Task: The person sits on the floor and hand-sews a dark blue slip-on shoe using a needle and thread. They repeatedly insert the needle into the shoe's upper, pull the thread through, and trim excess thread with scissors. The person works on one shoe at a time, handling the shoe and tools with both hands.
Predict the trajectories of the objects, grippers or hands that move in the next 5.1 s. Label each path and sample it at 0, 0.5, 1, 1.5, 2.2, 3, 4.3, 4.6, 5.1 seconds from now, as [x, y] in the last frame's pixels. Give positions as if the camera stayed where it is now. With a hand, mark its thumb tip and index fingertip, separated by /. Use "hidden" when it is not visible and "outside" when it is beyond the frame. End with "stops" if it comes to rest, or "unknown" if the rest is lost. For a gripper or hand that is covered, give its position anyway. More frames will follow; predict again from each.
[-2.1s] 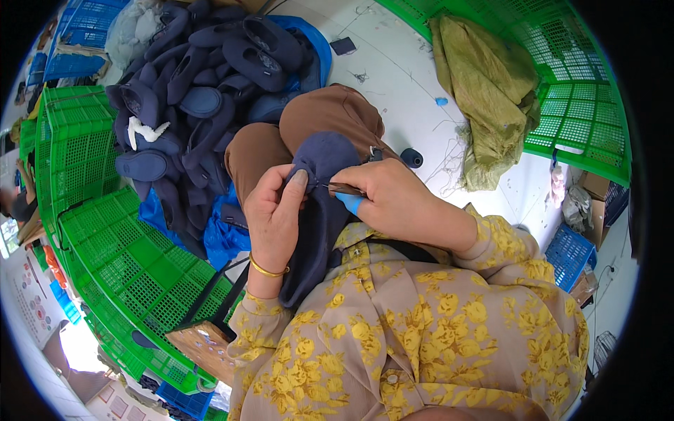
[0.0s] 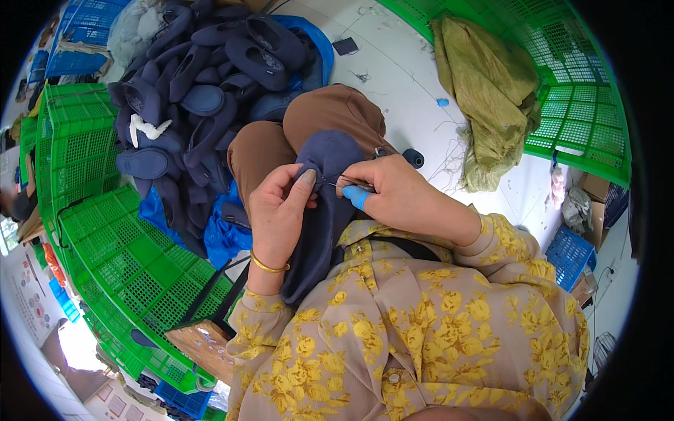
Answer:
dark blue slip-on shoe: hidden [323, 213] [323, 215] [321, 216] [321, 229] [326, 218] [324, 204] [329, 221] [324, 223]
black thread snips: [361, 184] [359, 185] [351, 187] [344, 185] [354, 114] [365, 122] [390, 384] [372, 173] [353, 180]
right hand: [353, 193]/[347, 193] [355, 194]/[341, 187] [357, 192]/[333, 182] [350, 190]/[339, 174] [313, 162]/[301, 152] [330, 125]/[322, 119] [433, 414]/[403, 420] [364, 181]/[345, 177] [345, 191]/[336, 180]

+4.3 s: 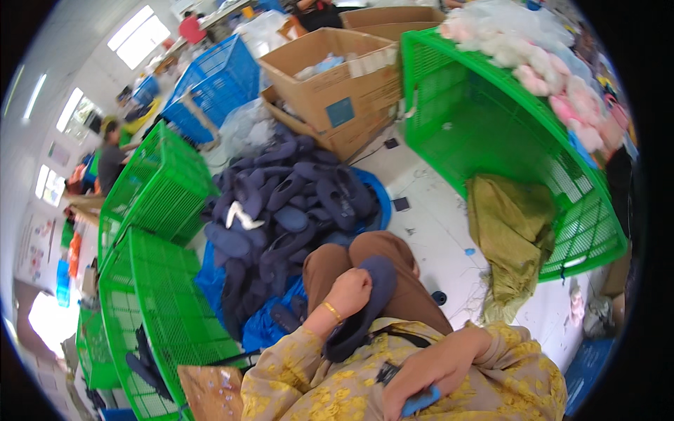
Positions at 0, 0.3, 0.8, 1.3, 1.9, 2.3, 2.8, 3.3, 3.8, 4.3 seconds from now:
black thread snips: [388, 374] [398, 283] [386, 288] [434, 246] [473, 257] [515, 247] [400, 286] [382, 296] [422, 249] [467, 248]
left hand: [371, 284]/[368, 284] [372, 290]/[370, 287] [367, 286]/[366, 286] [351, 282]/[354, 282] [366, 288]/[353, 289] [371, 286]/[361, 290] [363, 301]/[363, 300] [356, 292]/[358, 291] [361, 290]/[361, 291] [367, 290]/[367, 288]
right hand: [416, 408]/[393, 416] [393, 287]/[382, 283] [380, 294]/[376, 286] [424, 245]/[417, 246] [464, 253]/[460, 256] [540, 265]/[540, 255] [393, 296]/[378, 291] [384, 298]/[374, 293] [408, 253]/[400, 251] [460, 244]/[457, 243]

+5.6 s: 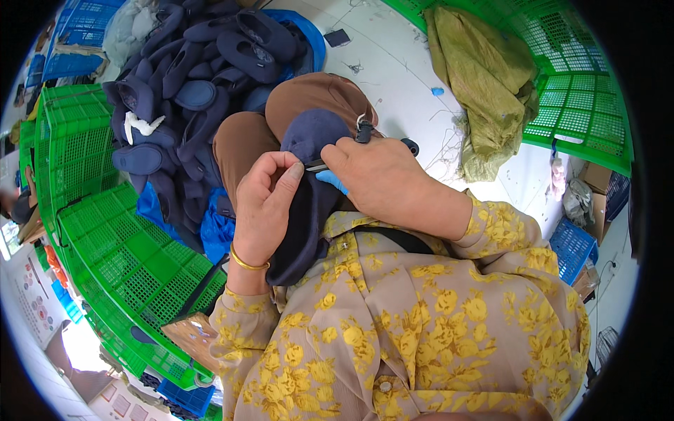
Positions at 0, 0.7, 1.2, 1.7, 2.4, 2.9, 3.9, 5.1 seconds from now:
dark blue slip-on shoe: [310, 194] [308, 192] [312, 191] [320, 182] [313, 187] stops
black thread snips: [326, 163] [354, 126] [355, 120] [377, 131] [347, 138] [349, 127] [353, 126] [344, 125]
left hand: [297, 166]/[297, 167] [288, 163]/[290, 157] [293, 201]/[286, 195] [315, 193]/[312, 175] [302, 194]/[294, 185] [310, 200]/[299, 191] [298, 196]/[290, 189] [287, 188]/[281, 181]
right hand: [350, 177]/[343, 164] [332, 142]/[327, 130] [333, 135]/[337, 125] [365, 142]/[359, 133] [369, 143]/[348, 122] [358, 156]/[344, 143] [354, 161]/[351, 154] [350, 160]/[335, 149]

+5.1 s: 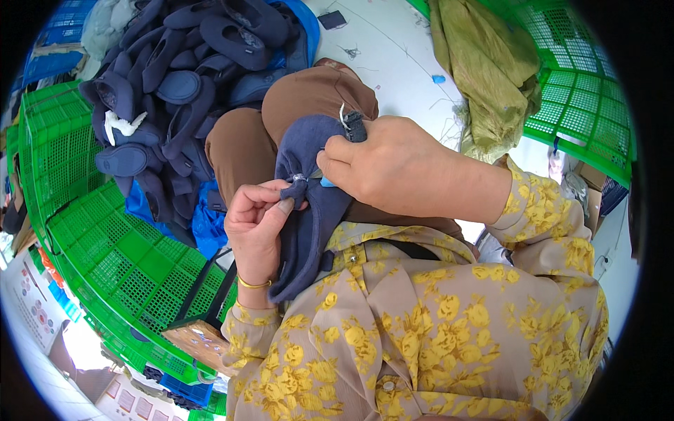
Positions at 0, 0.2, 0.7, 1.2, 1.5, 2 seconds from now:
black thread snips: [352, 134] [347, 136] [346, 135] [315, 153] [344, 132] [329, 138]
right hand: [359, 174]/[342, 162] [357, 175]/[345, 164] [354, 174]/[346, 166] [339, 194]/[334, 181] [357, 175]/[351, 169] [350, 180]/[347, 172]

